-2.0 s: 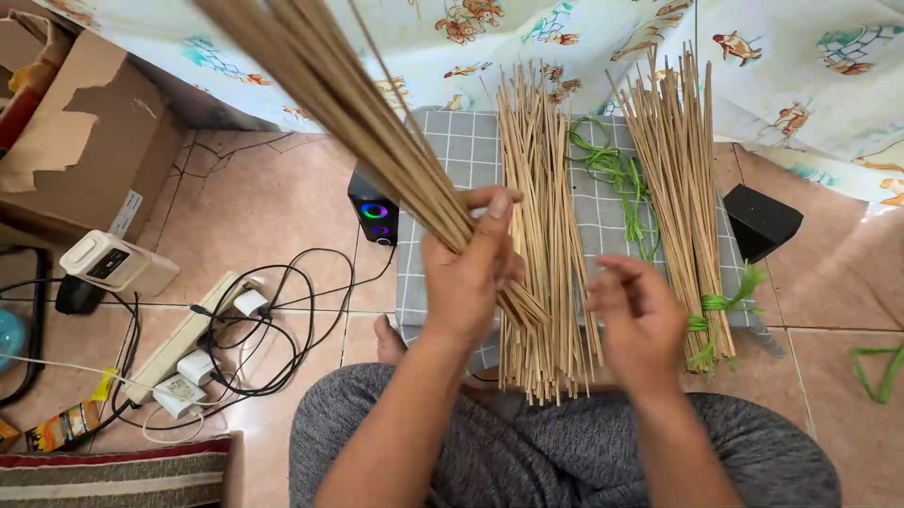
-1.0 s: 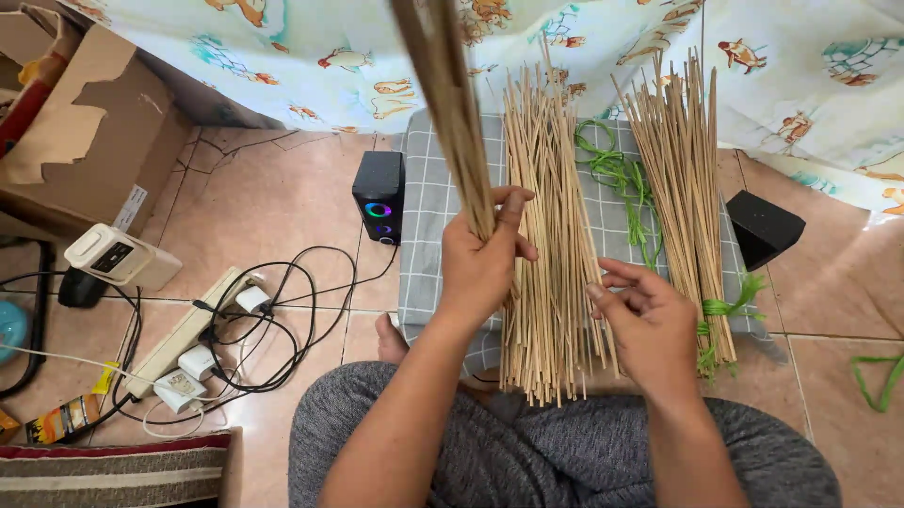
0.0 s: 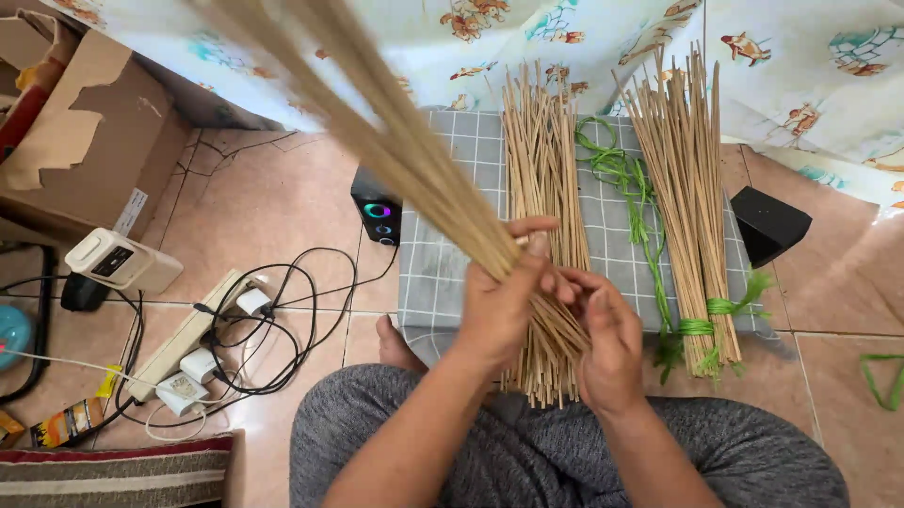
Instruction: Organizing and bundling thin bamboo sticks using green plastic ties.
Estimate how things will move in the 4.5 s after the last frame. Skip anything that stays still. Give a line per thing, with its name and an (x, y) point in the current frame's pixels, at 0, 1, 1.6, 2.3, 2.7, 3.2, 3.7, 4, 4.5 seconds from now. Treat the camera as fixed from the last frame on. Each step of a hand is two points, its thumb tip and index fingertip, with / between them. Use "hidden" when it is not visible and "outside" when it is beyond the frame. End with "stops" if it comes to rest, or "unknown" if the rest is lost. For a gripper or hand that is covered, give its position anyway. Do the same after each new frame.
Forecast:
bunch of thin bamboo sticks: (424, 176) (461, 136) (444, 142) (444, 158) (444, 158) (446, 158) (473, 125) (439, 134) (443, 128)
single bamboo stick: hidden (579, 233) (584, 211) (540, 192) hidden hidden hidden hidden hidden
single bamboo stick: hidden hidden hidden hidden hidden hidden hidden (585, 244) (612, 227)
left hand: (540, 241)/(551, 220) (508, 207)/(523, 200) (505, 205)/(519, 199) (523, 231)/(535, 197) (537, 233)/(552, 214) (543, 230)/(561, 224) (502, 201)/(505, 208) (502, 196)/(507, 199) (498, 206)/(506, 199)
right hand: (602, 291)/(561, 273) (573, 287)/(582, 277) (603, 293)/(606, 268) (569, 331)/(567, 300) (559, 317)/(556, 299) (614, 273)/(570, 256) (588, 315)/(609, 290) (597, 324)/(602, 292) (658, 299)/(668, 289)

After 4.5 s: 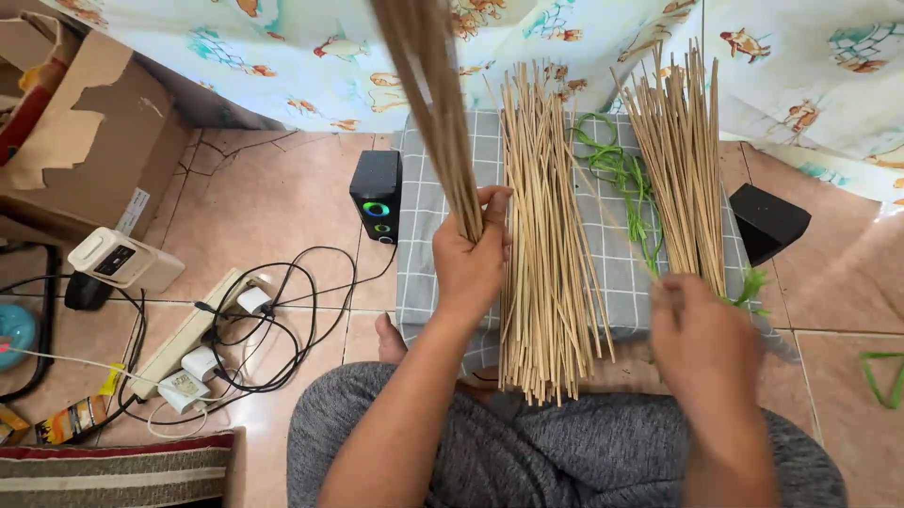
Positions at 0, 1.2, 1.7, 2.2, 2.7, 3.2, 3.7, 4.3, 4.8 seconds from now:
bunch of thin bamboo sticks: (445, 127) (372, 125) (391, 121) (486, 122) (466, 125) (493, 118) (515, 121) (439, 134) (452, 158)
single bamboo stick: (586, 247) (586, 247) (586, 247) (586, 247) (586, 247) (586, 247) (585, 243) (768, 254) hidden
left hand: (500, 205)/(508, 198) (470, 204)/(482, 192) (483, 199)/(490, 184) (515, 208)/(521, 200) (514, 211)/(521, 202) (511, 211)/(520, 203) (524, 207)/(531, 212) (509, 210)/(524, 207) (536, 235)/(492, 208)
right hand: (661, 298)/(672, 288) (558, 397)/(579, 399) (555, 387)/(551, 376) (558, 387)/(556, 384) (561, 390)/(554, 383) (572, 424)/(581, 398) (612, 330)/(627, 286) (801, 380)/(819, 356) (561, 320)/(552, 292)

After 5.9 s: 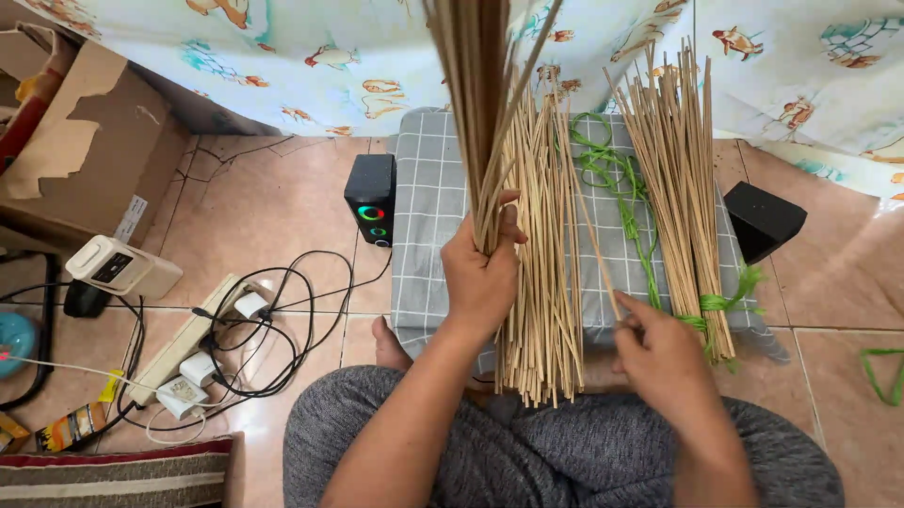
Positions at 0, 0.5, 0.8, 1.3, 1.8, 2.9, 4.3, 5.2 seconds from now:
bunch of thin bamboo sticks: (480, 141) (467, 144) (484, 156) (437, 150) (482, 139) (480, 159) (458, 164) (408, 145)
single bamboo stick: (589, 219) (662, 205) (551, 237) hidden hidden hidden hidden hidden
single bamboo stick: hidden hidden hidden hidden (576, 243) (557, 237) hidden hidden
left hand: (512, 218)/(518, 198) (522, 219)/(535, 211) (546, 249)/(557, 218) (515, 232)/(520, 212) (505, 214)/(510, 210) (554, 246)/(572, 217) (571, 268)/(574, 257) (494, 219)/(500, 221)
right hand: (623, 336)/(623, 296) (750, 386)/(746, 343) (596, 330)/(594, 294) (614, 308)/(613, 299) (590, 328)/(600, 296) (613, 346)/(607, 313) (545, 342)/(574, 263) (553, 306)/(569, 275)

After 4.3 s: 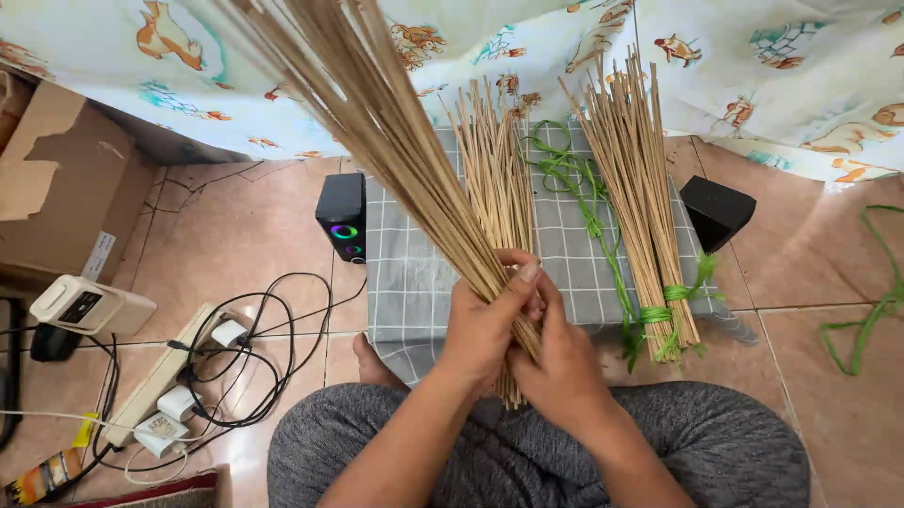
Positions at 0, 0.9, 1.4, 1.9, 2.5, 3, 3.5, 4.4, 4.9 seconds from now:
bunch of thin bamboo sticks: (417, 183) (365, 170) (458, 155) (391, 176) (420, 194) (347, 210) (324, 185) (374, 178) (463, 159)
small bunch of bamboo sticks: hidden hidden (520, 243) (545, 187) hidden hidden hidden hidden hidden
left hand: (531, 276)/(535, 265) (454, 234)/(462, 236) (471, 236)/(477, 241) (475, 242)/(489, 231) (513, 272)/(509, 242) (482, 260)/(479, 238) (465, 252)/(464, 229) (464, 247)/(469, 225) (488, 244)/(493, 227)
right hand: (518, 349)/(539, 270) (523, 314)/(537, 281) (517, 311)/(531, 283) (576, 318)/(583, 280) (536, 325)/(528, 296) (621, 300)/(562, 286) (611, 342)/(602, 336) (567, 378)/(564, 357) (589, 346)/(581, 322)

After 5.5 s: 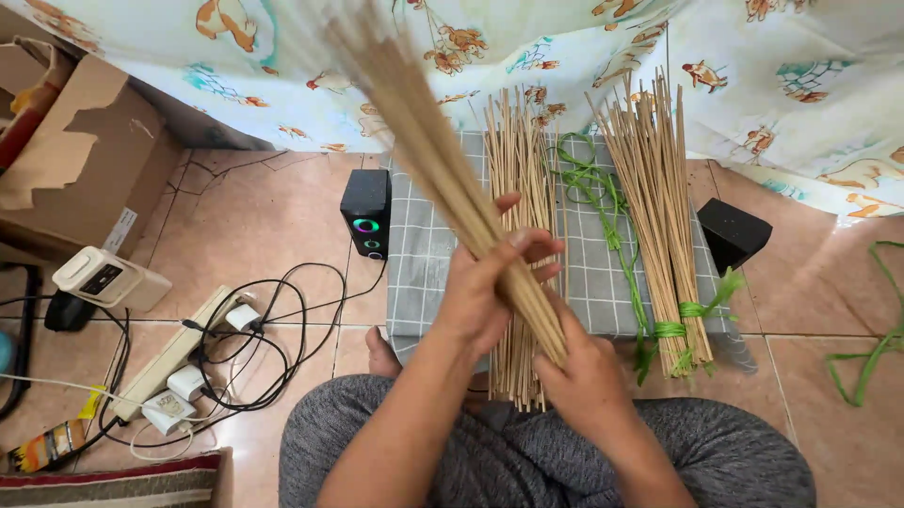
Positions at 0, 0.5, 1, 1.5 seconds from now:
bunch of thin bamboo sticks: (452, 190) (424, 190) (393, 219) (400, 216)
left hand: (522, 244)/(512, 194) (515, 233)/(525, 226) (447, 212)/(473, 243) (448, 210)/(464, 255)
right hand: (553, 361)/(551, 285) (551, 345)/(563, 323) (560, 338)/(581, 330) (557, 342)/(577, 338)

